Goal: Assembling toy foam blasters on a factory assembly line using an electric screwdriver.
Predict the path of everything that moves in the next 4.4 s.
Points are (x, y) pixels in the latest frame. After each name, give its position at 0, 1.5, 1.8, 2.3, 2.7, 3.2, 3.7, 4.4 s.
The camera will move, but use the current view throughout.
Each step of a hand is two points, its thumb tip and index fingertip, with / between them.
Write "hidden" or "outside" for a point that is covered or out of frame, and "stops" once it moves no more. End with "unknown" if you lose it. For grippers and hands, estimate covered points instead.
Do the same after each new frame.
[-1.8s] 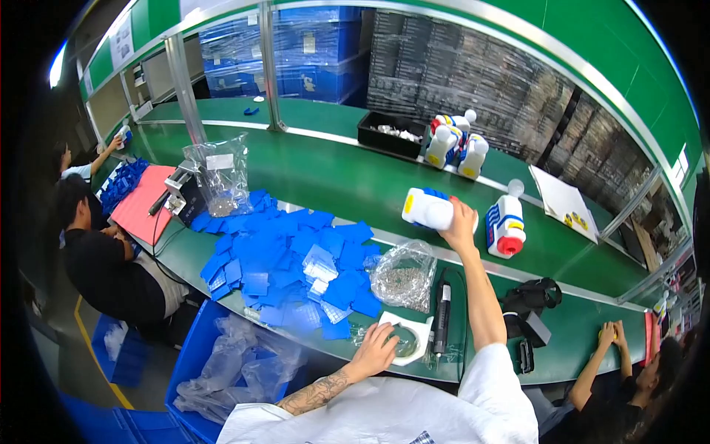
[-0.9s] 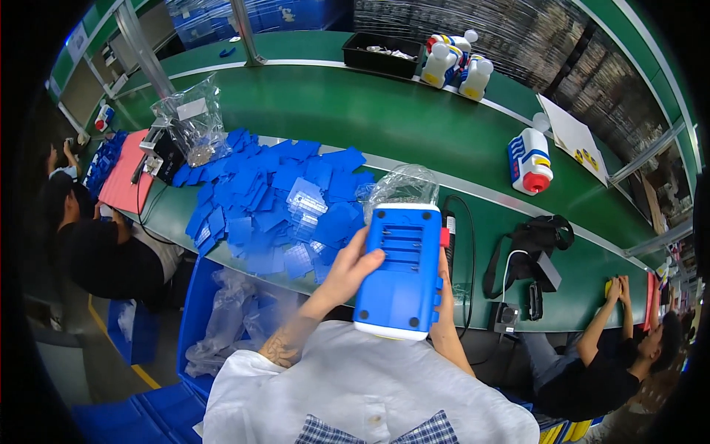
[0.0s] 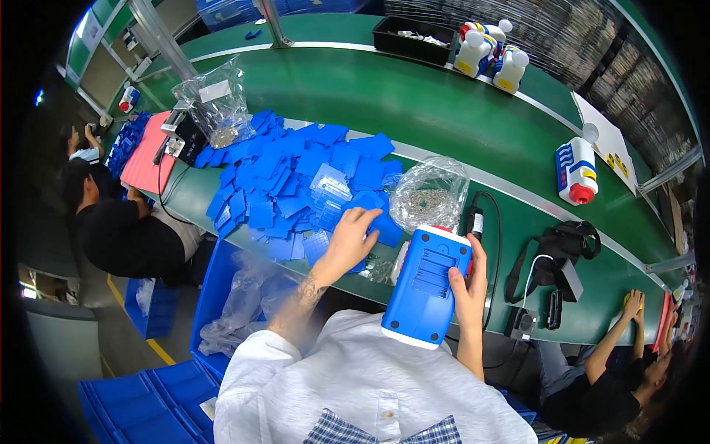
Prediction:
blue battery cover: (368, 218) (434, 268) (434, 268) (434, 270) (435, 271) (436, 268) stops
black electric screwdriver: (475, 231) (475, 231) (475, 231) (475, 231) (475, 231) (469, 240) (534, 279) (494, 233)
left hand: (376, 235)/(378, 211) (421, 260)/(428, 246) (421, 256)/(427, 245) (422, 263)/(429, 247) (425, 263)/(423, 225) (424, 246)/(422, 223) (429, 247)/(433, 223) (425, 204)/(429, 200)
right hand: (452, 268)/(472, 237) (454, 266)/(467, 238) (456, 262)/(466, 237) (457, 261)/(467, 236) (454, 255)/(459, 236) (458, 239)/(484, 229) (565, 259)/(550, 237) (528, 212)/(510, 201)

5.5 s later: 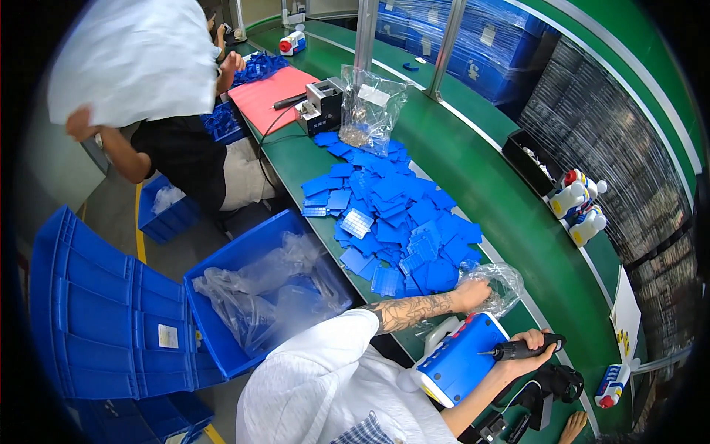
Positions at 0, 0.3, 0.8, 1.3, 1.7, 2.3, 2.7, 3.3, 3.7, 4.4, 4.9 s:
black electric screwdriver: (526, 347) (526, 347) (520, 347) (541, 362) (550, 388) (550, 388) (562, 359) (561, 344) (562, 343) (558, 336) (589, 386)
left hand: (480, 295)/(479, 293) (480, 295)/(479, 294) (477, 298)/(486, 293) (478, 302)/(480, 301) (479, 322)/(483, 319) (481, 329)/(485, 325) (479, 352)/(492, 337) (475, 354)/(494, 335) (475, 354)/(496, 329) (475, 353)/(496, 326) (464, 339)/(481, 311)
right hand: (555, 344)/(550, 329) (554, 344)/(549, 329) (553, 345)/(548, 331) (568, 370)/(573, 349) (563, 419)/(589, 387) (558, 416)/(586, 382) (555, 345)/(581, 338) (552, 323)/(573, 317) (551, 324)/(570, 318) (548, 320)/(566, 314) (605, 376)/(617, 362)

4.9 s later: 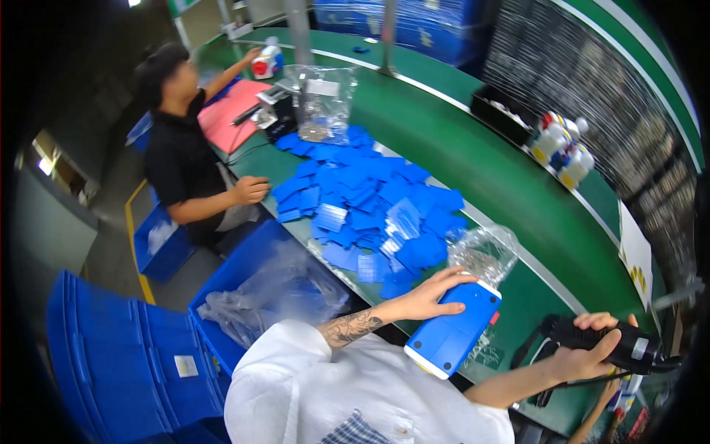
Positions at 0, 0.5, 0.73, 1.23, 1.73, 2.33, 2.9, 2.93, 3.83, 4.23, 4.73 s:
blue and white toy blaster: (454, 327) (417, 314) (419, 314) (418, 275) (466, 296) (562, 199) stops
black electric screwdriver: (601, 342) (497, 313) stops
left hand: (461, 310)/(473, 278) (431, 298)/(423, 261) (431, 297)/(422, 265) (429, 274)/(424, 219) (466, 329)/(499, 354) (417, 312)/(443, 302) (404, 319)/(414, 311) (405, 320)/(414, 311) (412, 321)/(418, 311) stops
right hand: (617, 329)/(629, 309) (497, 291)/(514, 291) (496, 297)/(517, 291) (521, 330)/(528, 302) (546, 313)/(521, 294) (553, 218)/(569, 219) (527, 262)/(551, 248) (524, 269)/(546, 255) (522, 287)/(524, 284) stops

